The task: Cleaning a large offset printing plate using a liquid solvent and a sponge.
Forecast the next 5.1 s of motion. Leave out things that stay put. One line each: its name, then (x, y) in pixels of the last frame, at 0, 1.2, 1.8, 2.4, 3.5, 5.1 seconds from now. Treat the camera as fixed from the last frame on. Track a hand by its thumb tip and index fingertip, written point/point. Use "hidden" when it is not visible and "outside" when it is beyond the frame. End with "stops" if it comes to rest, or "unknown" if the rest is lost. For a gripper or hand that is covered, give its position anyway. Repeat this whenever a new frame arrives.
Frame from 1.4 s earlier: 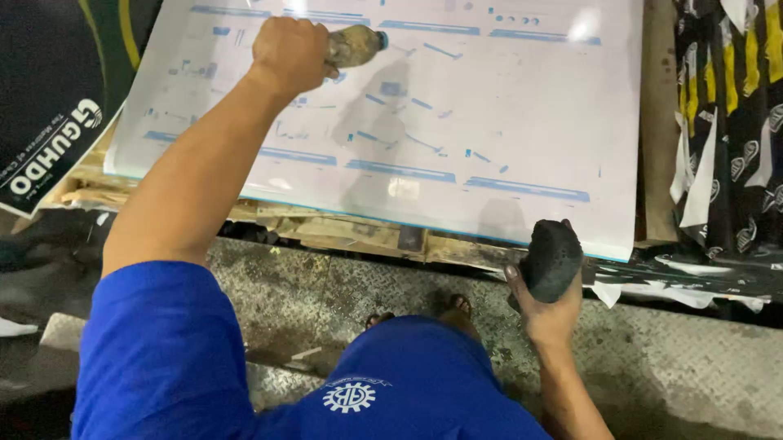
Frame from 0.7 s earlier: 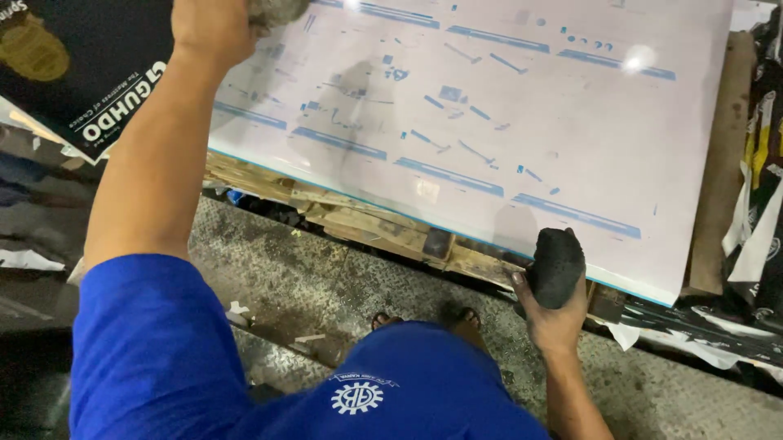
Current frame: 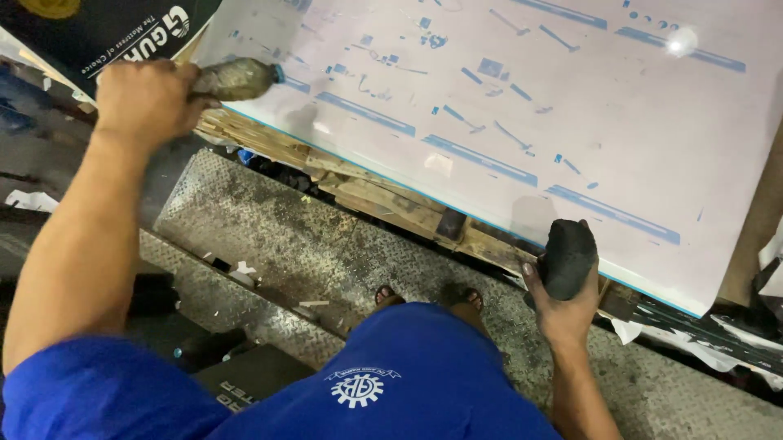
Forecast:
plastic solvent bottle with blue cap: (235, 79) hidden (312, 97) (218, 132) outside outside
black sponge: (568, 258) (604, 280) (530, 251) (392, 206) (439, 150) hidden
right hand: (526, 268)/(580, 229) (563, 279)/(625, 263) (493, 262)/(548, 219) (371, 228)/(396, 168) (409, 175)/(437, 112) unknown

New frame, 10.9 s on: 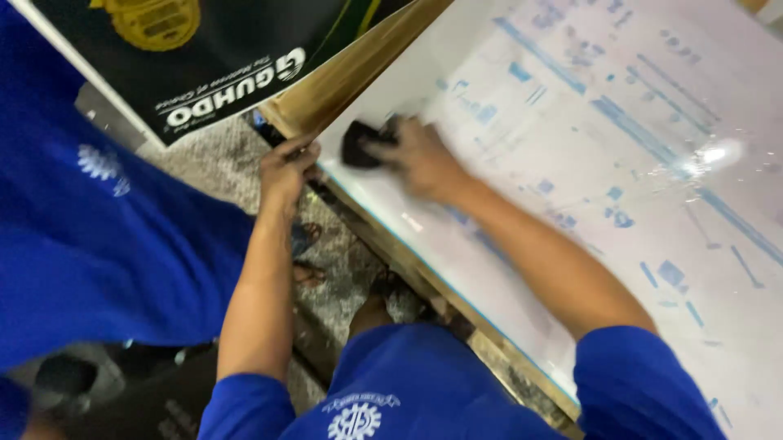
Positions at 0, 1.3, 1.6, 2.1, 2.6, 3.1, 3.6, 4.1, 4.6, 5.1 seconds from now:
black sponge: (368, 144) (379, 154) (348, 123) (719, 160) (688, 240) (705, 256) (679, 71) (702, 135) (639, 168) outside
large white and blue offset printing plate: (661, 183) (636, 160) (673, 186) (670, 205) (644, 219) (655, 197) (652, 205) (640, 210) (629, 196) (644, 198)
left hand: (315, 144)/(313, 135) (315, 129)/(313, 118) (311, 122)/(314, 113) (329, 116)/(328, 107) (322, 118)/(321, 108) (356, 96)/(367, 82) (349, 98)/(356, 87) (352, 93)/(362, 84) (348, 86)/(358, 74) (367, 93)/(373, 79)
right hand: (385, 172)/(362, 142) (384, 185)/(368, 146) (369, 159)/(362, 121) (665, 189)/(678, 166) (676, 268)/(692, 235) (686, 284)/(713, 253) (663, 82)/(674, 73) (685, 159)/(706, 128) (625, 193)/(638, 169) (770, 271)/outside

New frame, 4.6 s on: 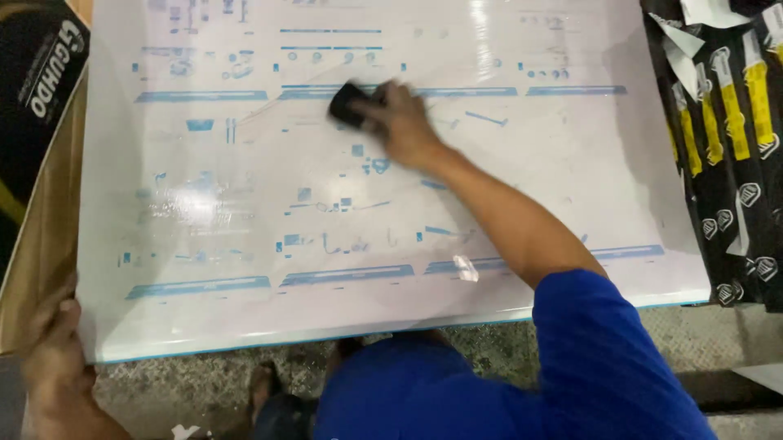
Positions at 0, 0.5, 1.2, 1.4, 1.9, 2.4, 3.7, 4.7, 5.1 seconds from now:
black sponge: (355, 105) (532, 43) outside outside (435, 18) (208, 154) (571, 99) (475, 141) (339, 210)
large white and blue offset printing plate: (391, 116) (397, 110) (405, 113) (404, 110) (398, 109) (401, 109) (403, 129) (393, 136) (387, 153)
left hand: (77, 298)/(77, 280) (89, 292)/(90, 272) (106, 295)/(109, 278) (101, 293)/(104, 276) (110, 289)/(111, 272) (97, 286)/(102, 269) (123, 284)/(123, 266) (115, 274)/(112, 255) (105, 275)/(103, 254)
right hand: (370, 129)/(355, 107) (527, 61)/(535, 39) outside (274, 13)/outside (445, 43)/(431, 11) (235, 174)/(209, 157) (553, 117)/(569, 89) (471, 167)/(479, 135) (351, 234)/(336, 203)

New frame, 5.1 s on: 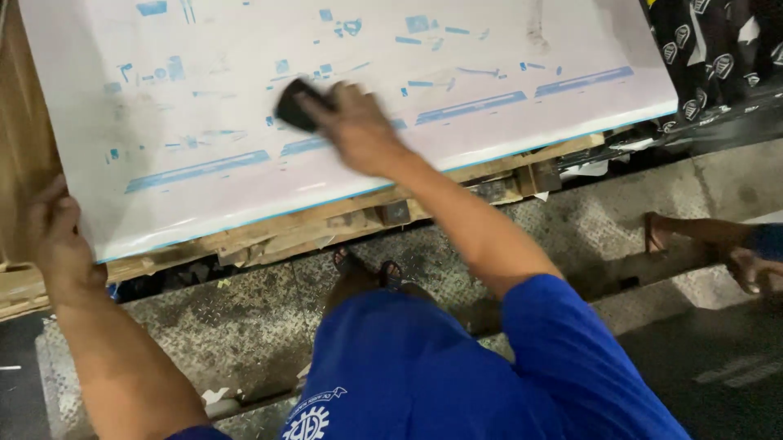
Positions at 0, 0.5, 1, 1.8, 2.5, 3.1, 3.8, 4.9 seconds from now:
black sponge: (303, 105) (361, 69) (416, 96) (282, 161) (197, 190) (464, 98) (554, 67) (534, 8)
large white and blue offset printing plate: (349, 55) (352, 71) (334, 83) (341, 96) (328, 82) (332, 86) (335, 30) (362, 0)
left hand: (71, 200)/(65, 179) (92, 197)/(83, 177) (96, 194)/(88, 178) (75, 193)/(64, 176) (88, 199)/(78, 182) (90, 205)/(79, 187) (90, 198)/(78, 178) (99, 201)/(101, 188)
right hand: (321, 132)/(299, 98) (365, 97)/(364, 59) (424, 122)/(420, 87) (308, 186)/(270, 162) (238, 211)/(199, 183) (470, 126)/(461, 92) (554, 93)/(559, 58) (536, 42)/(534, 1)

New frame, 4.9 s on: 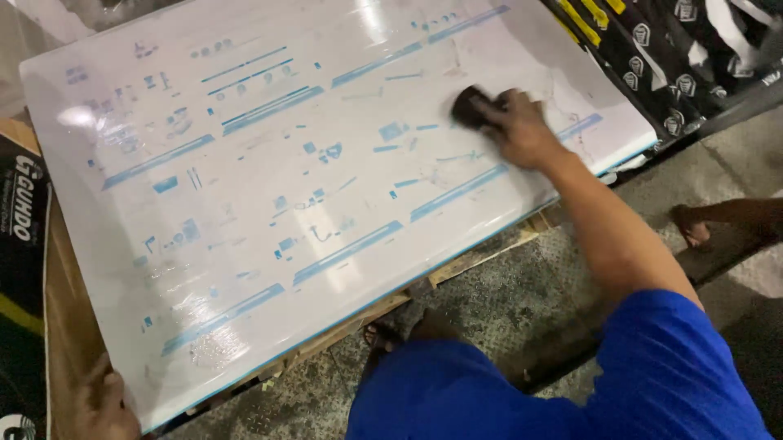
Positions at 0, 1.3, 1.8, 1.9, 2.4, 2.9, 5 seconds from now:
black sponge: (475, 109) (130, 83) (104, 125) (102, 128) (68, 183) (53, 214) hidden
large white and blue offset printing plate: (324, 122) (197, 143) (196, 130) (197, 128) (206, 151) (209, 160) (297, 114)
left hand: (112, 373)/(113, 358) (105, 381)/(111, 362) (103, 372)/(110, 355) (101, 370)/(107, 353) (106, 424)/(107, 421) (124, 419)/(127, 419) (24, 269)/(59, 263)
right hand: (485, 136)/(473, 103) (113, 100)/(122, 99) unknown

